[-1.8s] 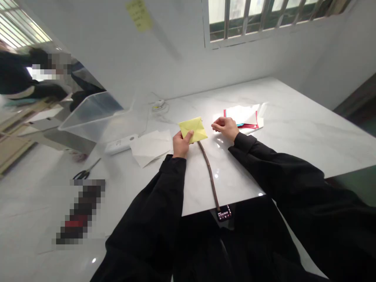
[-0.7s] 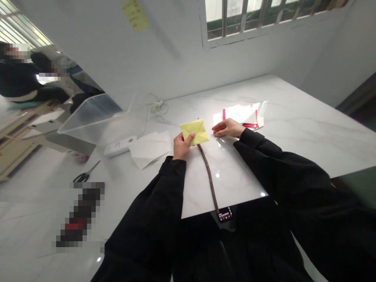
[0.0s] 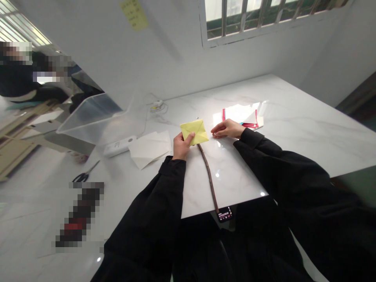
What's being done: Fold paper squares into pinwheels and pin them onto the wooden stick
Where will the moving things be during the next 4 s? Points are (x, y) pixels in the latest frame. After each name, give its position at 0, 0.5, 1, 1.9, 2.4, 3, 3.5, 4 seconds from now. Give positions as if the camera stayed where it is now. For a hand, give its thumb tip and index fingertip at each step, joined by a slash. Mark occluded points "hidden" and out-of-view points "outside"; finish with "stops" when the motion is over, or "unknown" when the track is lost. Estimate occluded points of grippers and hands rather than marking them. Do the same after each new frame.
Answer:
folded yellow paper pinwheel: (194, 132) (195, 132) (194, 131) (193, 131) (192, 131) (182, 129) (183, 129) (187, 129)
small metal thumbtack: hidden hidden hidden hidden hidden (200, 121) (199, 119) (209, 129)
left hand: (196, 133)/(193, 133) (195, 133)/(193, 133) (194, 132)/(192, 132) (194, 131)/(191, 131) (194, 132)/(191, 131) (184, 129)/(181, 130) (184, 129)/(182, 129) (188, 129)/(186, 129)
right hand: (213, 138)/(212, 133) (214, 135)/(211, 133) (213, 135)/(210, 132) (214, 136)/(211, 136) (214, 137)/(213, 136) (211, 118)/(209, 120) (201, 119)/(201, 120) (210, 128)/(210, 129)

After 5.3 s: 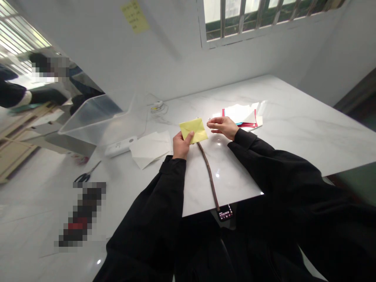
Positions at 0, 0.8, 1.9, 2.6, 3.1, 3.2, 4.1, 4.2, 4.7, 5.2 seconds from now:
small metal thumbtack: (207, 123) (200, 134) hidden hidden hidden hidden (200, 133) (200, 133) hidden hidden
right hand: (205, 126)/(208, 125) (201, 134)/(200, 134) (197, 133)/(200, 132) (197, 132)/(199, 126) (199, 132)/(199, 117) (199, 132)/(197, 126) (201, 133)/(201, 133) (200, 133)/(200, 133) (200, 133)/(201, 133) (199, 132)/(204, 120)

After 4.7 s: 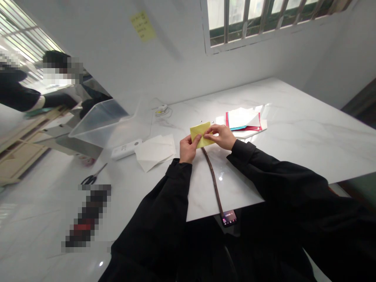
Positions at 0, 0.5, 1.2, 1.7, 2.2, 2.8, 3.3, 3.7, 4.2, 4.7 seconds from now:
folded yellow paper pinwheel: (201, 135) (201, 134) (203, 134) (202, 135) (201, 135) (211, 128) (216, 143) (217, 139) (220, 142) (214, 139)
brown wooden stick: (214, 179) (214, 179) (214, 179) (214, 179) (214, 179) (214, 179) (192, 178) (196, 176) (200, 180) (201, 182)
left hand: (202, 135)/(202, 134) (203, 137)/(202, 134) (205, 136)/(202, 136) (204, 136)/(201, 134) (200, 135)/(198, 133) (196, 136)/(194, 135) (203, 143)/(201, 136) (207, 139)/(209, 130) (212, 146)/(214, 134) (211, 145)/(212, 137)
right hand: (204, 136)/(205, 136) (203, 135)/(208, 123) (202, 135)/(203, 132) (202, 136)/(205, 131) (202, 134)/(206, 130) (210, 131)/(210, 128) (218, 143)/(213, 140) (219, 138)/(218, 136) (218, 140)/(220, 138) (216, 140)/(217, 135)

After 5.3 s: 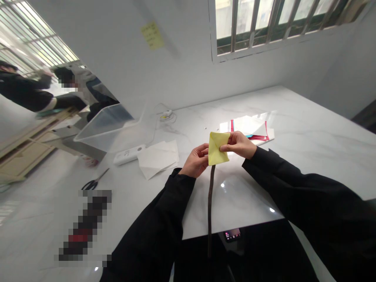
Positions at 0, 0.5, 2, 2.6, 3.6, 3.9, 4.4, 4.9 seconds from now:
folded yellow paper pinwheel: (219, 148) (198, 134) (200, 126) (199, 127) (204, 127) (203, 125) (212, 129) (213, 133)
brown wooden stick: (210, 199) (214, 188) (220, 170) (221, 170) (222, 175) (221, 174) (219, 179) (217, 181)
small metal thumbtack: (220, 148) (200, 134) (199, 125) (199, 127) (204, 127) (204, 125) (212, 130) (214, 133)
left hand: (216, 156)/(215, 148) (201, 142)/(198, 140) (211, 147)/(208, 140) (211, 147)/(208, 141) (214, 149)/(211, 143) (214, 149)/(211, 142) (217, 153)/(216, 146) (218, 155)/(215, 149)
right hand: (219, 151)/(214, 144) (211, 149)/(210, 157) (222, 129)/(216, 129) (219, 131)/(212, 144) (230, 121)/(221, 124) (230, 122)/(226, 139) (229, 124)/(227, 118) (229, 128)/(223, 126)

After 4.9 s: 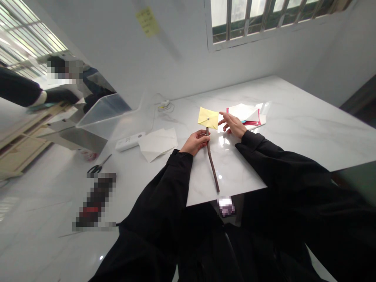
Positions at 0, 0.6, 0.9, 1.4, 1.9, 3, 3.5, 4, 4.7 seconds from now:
right hand: (222, 114)/(218, 114) (220, 117)/(219, 113) (222, 116)/(221, 115) (221, 115)/(222, 115) (223, 108)/(219, 113) (225, 109)/(228, 124) (218, 118)/(217, 117) (221, 117)/(221, 111) (223, 109)/(222, 115)

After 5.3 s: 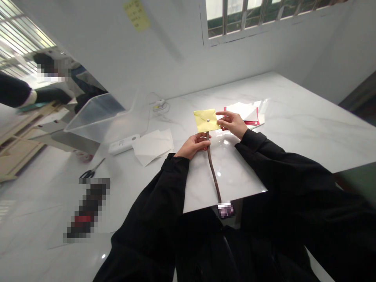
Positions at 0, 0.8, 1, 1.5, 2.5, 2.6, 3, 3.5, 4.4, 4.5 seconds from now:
small metal thumbtack: (207, 121) (209, 121) (199, 119) (204, 121) (204, 121) (205, 120) (200, 119) (206, 122) stops
right hand: (215, 122)/(215, 115) (218, 116)/(219, 116) (221, 108)/(227, 124) (212, 125)/(213, 121) (218, 116)/(218, 114) (218, 116)/(218, 114) (220, 108)/(225, 123) (213, 125)/(214, 117) (215, 119)/(217, 117) (216, 116)/(218, 116)

